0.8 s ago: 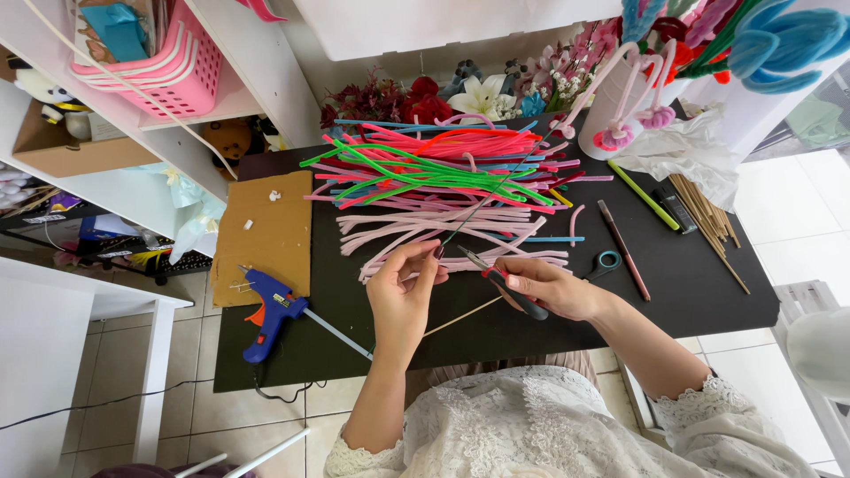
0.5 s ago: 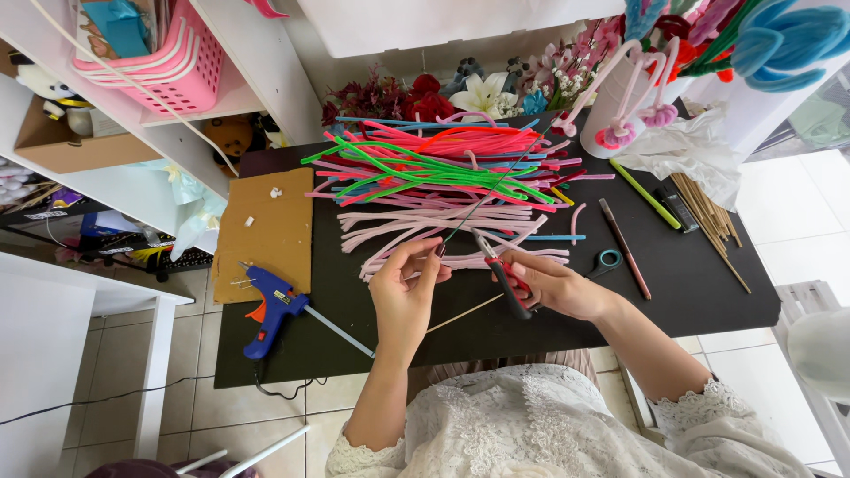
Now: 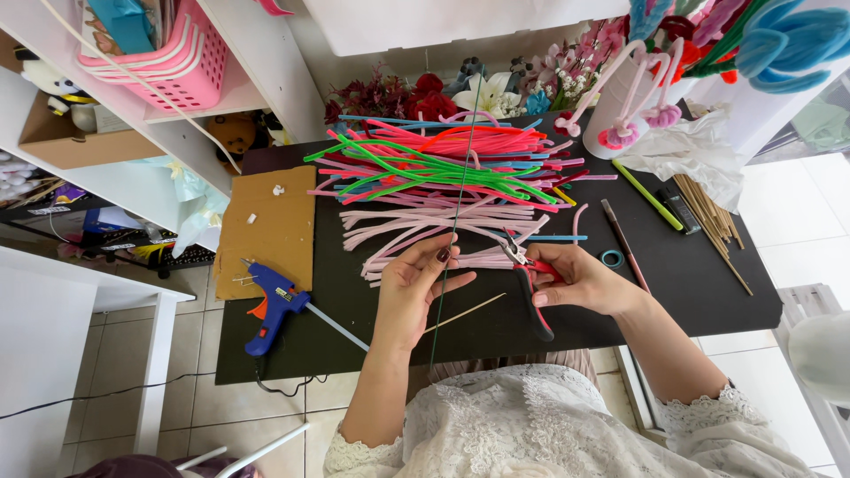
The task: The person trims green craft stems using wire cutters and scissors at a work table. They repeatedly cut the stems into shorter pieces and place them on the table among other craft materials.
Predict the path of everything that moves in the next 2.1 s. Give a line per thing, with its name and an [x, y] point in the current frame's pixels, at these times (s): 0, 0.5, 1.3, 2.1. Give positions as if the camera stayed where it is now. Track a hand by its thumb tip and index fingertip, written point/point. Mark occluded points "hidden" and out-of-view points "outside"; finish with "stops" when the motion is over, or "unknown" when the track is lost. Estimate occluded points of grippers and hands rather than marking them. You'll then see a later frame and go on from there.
thin green wire stem: [454, 232] [469, 232] [491, 242] [494, 240]
left hand: [448, 253]/[455, 238] [460, 251]/[467, 243] [472, 257]/[447, 252] [475, 255]/[450, 248]
right hand: [531, 302]/[526, 282] [533, 278]/[526, 286] [516, 272]/[516, 286] [515, 273]/[520, 285]

